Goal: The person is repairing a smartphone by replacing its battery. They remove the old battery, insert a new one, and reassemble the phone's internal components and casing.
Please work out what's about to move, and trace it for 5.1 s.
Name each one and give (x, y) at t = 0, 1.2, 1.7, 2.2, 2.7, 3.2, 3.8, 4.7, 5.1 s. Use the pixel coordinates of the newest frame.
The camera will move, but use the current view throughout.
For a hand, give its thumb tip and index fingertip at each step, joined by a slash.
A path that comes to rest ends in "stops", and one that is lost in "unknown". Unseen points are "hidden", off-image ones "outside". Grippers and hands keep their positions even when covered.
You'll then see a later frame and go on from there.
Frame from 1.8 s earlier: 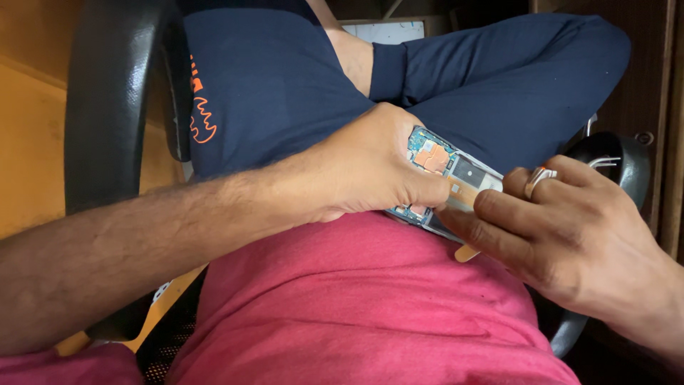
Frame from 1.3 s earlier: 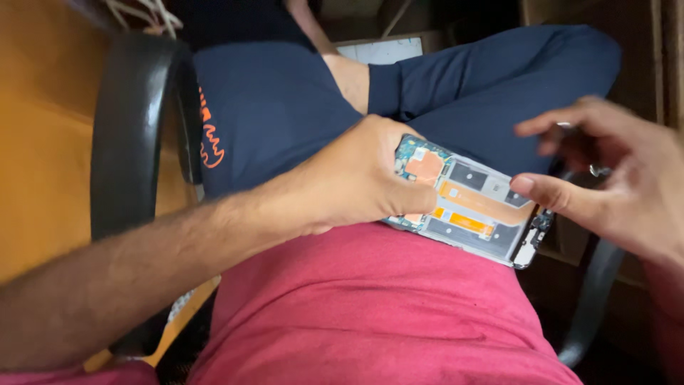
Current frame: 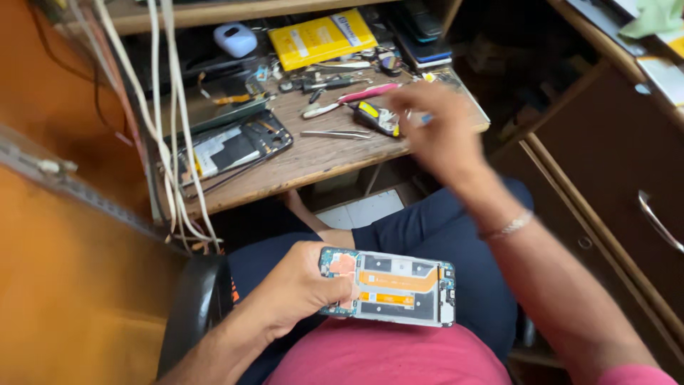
opened smartphone: (387, 287) (432, 268) (436, 278) (413, 244) (360, 250) (336, 241) (330, 245) (331, 250) (370, 247)
white battery with yellow edges: (665, 79) (665, 79) (665, 79) (665, 79) (665, 79) (664, 59) (683, 52) outside (556, 154)
left hand: (351, 288)/(353, 287) (365, 268)/(405, 260) (386, 289)/(402, 274) (369, 251)/(362, 232) (325, 234)/(334, 231) (306, 224)/(313, 218) (301, 230)/(306, 223) (304, 232)/(308, 225) (335, 230)/(343, 233)
right hand: (397, 111)/(389, 99) (484, 257)/(489, 249) (486, 266)/(495, 261) (455, 269)/(456, 256) (414, 279)/(402, 263) (622, 88)/(670, 53) outside outside (589, 167)/(571, 163)

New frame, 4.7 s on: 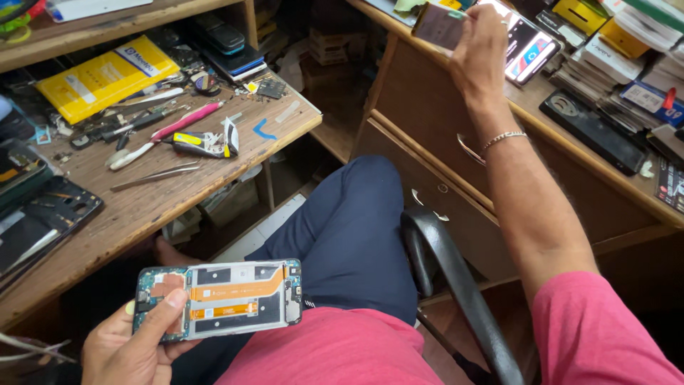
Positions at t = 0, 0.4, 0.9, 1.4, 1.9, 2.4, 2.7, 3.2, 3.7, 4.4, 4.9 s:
opened smartphone: (218, 299) (243, 286) (255, 308) (256, 307) (255, 307) (255, 309) (252, 314) (260, 314) (259, 294) (234, 286) (245, 296)
white battery with yellow edges: (440, 27) (381, 134) (299, 263) (279, 306) (274, 316) (257, 326) (257, 327) (257, 330) (258, 314) (225, 324) (230, 336)
left hand: (177, 296)/(183, 285) (197, 286)/(213, 283) (225, 295)/(241, 292) (226, 294)/(239, 291) (228, 295)/(241, 291) (228, 300)/(241, 297) (228, 302)/(241, 301) (230, 313)/(243, 306) (189, 314)/(213, 270) (236, 320)/(246, 302) (240, 334)/(243, 316)
right hand: (470, 9)/(470, 5) (409, 137)/(397, 137) (338, 247)/(333, 228) (320, 287)/(314, 266) (308, 303)/(304, 276) (294, 335)/(287, 289) (297, 341)/(289, 298) (298, 311)/(282, 288) (307, 289)/(296, 276) (277, 305)/(258, 269) (271, 269)/(259, 262)

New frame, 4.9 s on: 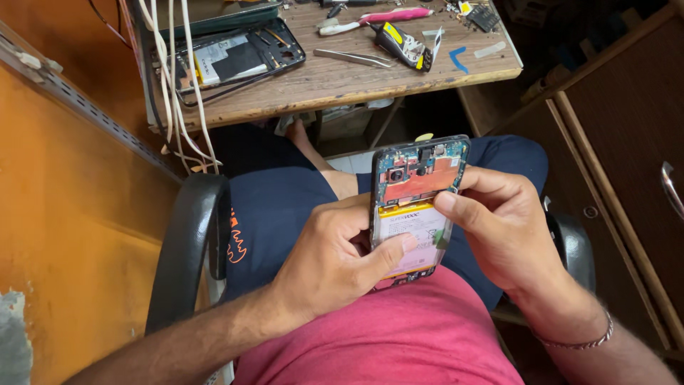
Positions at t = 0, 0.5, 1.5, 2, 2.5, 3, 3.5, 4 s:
opened smartphone: (415, 212) (416, 215) (419, 217) (423, 216) (429, 221) (428, 227) (428, 232) (429, 234)
white battery with yellow edges: (410, 240) (412, 244) (413, 241) (411, 239) (417, 244) (418, 252) (420, 257) (419, 260)
left hand: (412, 243)/(414, 229) (411, 246)/(411, 233) (409, 251)/(390, 245) (409, 251)/(391, 246) (411, 257)/(396, 254) (410, 261)/(402, 254) (412, 265)/(406, 256) (418, 266)/(410, 259)
right hand: (444, 201)/(431, 188) (449, 199)/(433, 189) (425, 218)/(416, 201) (431, 219)/(425, 205) (432, 228)/(428, 211) (425, 236)/(416, 218) stops

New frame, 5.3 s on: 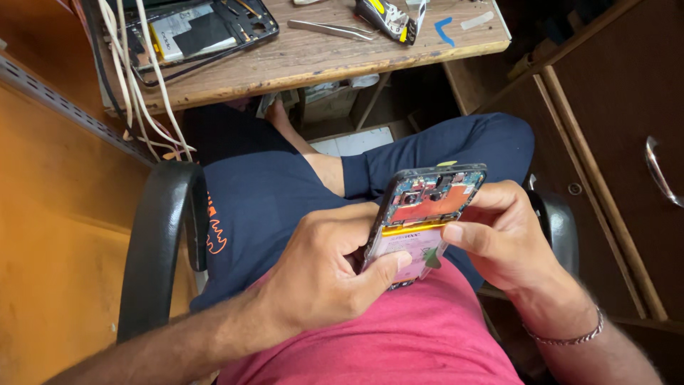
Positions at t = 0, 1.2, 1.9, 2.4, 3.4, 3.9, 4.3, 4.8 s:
opened smartphone: (417, 227) (427, 231) (430, 228) (435, 225) (434, 220) stops
white battery with yellow edges: (407, 252) (417, 255) (421, 251) (426, 249) (425, 244) stops
left hand: (404, 259)/(407, 244) (405, 264)/(403, 250) (403, 264)/(394, 254) (408, 263)/(399, 253) (410, 263)/(394, 253) (406, 260)/(390, 254) stops
right hand: (452, 234)/(434, 205) (459, 236)/(450, 222) (467, 240)/(452, 213) (473, 224)/(460, 207) (469, 217)/(456, 205) (464, 217)/(449, 202) (461, 219)/(449, 207) (462, 213)/(451, 202)

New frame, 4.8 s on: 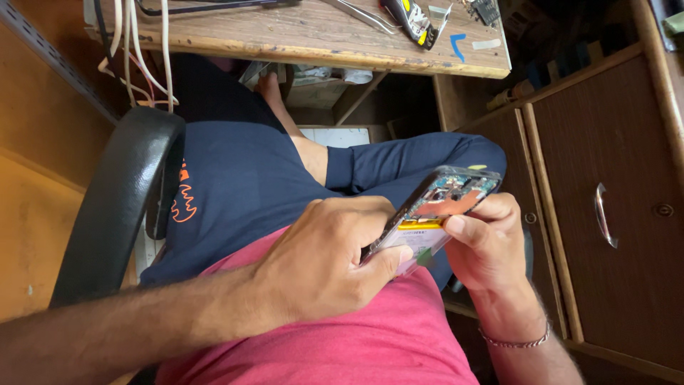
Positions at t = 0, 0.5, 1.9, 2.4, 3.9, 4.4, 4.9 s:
opened smartphone: (425, 222) (380, 176) (366, 210) stops
white battery with yellow edges: (415, 244) (379, 202) hidden hidden hidden hidden hidden
left hand: (400, 255)/(383, 247) (379, 203)/(381, 198) (376, 204)/(363, 171) (387, 209)/(371, 181) (388, 213)/(371, 180) (388, 211)/(371, 180) (398, 208)/(383, 181)
right hand: (452, 222)/(442, 209) (391, 223)/(380, 202) (411, 230)/(397, 215) (394, 230)/(386, 226) (394, 232)/(384, 228) (393, 232)/(385, 230) (396, 227)/(388, 227)

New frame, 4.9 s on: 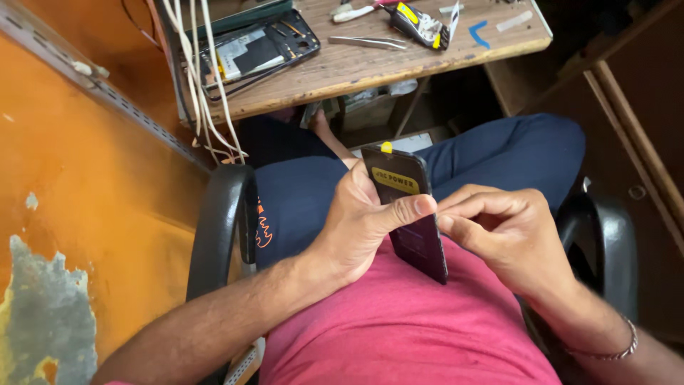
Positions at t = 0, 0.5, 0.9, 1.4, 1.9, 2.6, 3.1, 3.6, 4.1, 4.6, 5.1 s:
opened smartphone: (408, 214) (412, 209) (413, 210) (411, 211) (412, 211) (412, 210) (412, 207) (402, 189) (419, 172) (395, 152) (315, 127)
white battery with yellow edges: hidden hidden hidden hidden hidden hidden hidden hidden hidden (414, 149) (340, 133)
left hand: (429, 203)/(415, 180) (428, 199)/(414, 161) (428, 198)/(413, 163) (427, 199)/(416, 165) (428, 199)/(414, 164) (428, 199)/(416, 163) (429, 198)/(417, 165) (421, 175)/(407, 152) (339, 114)/(414, 108) (427, 192)/(439, 157) (330, 136)/(318, 114)
right hand: (443, 222)/(435, 223) (453, 218)/(448, 215) (454, 219)/(448, 214) (454, 218)/(446, 215) (455, 218)/(447, 215) (454, 218)/(447, 215) (458, 218)/(450, 215) (413, 235)/(420, 211) (427, 205)/(419, 192) (434, 179)/(430, 145) (400, 77)/(405, 28)

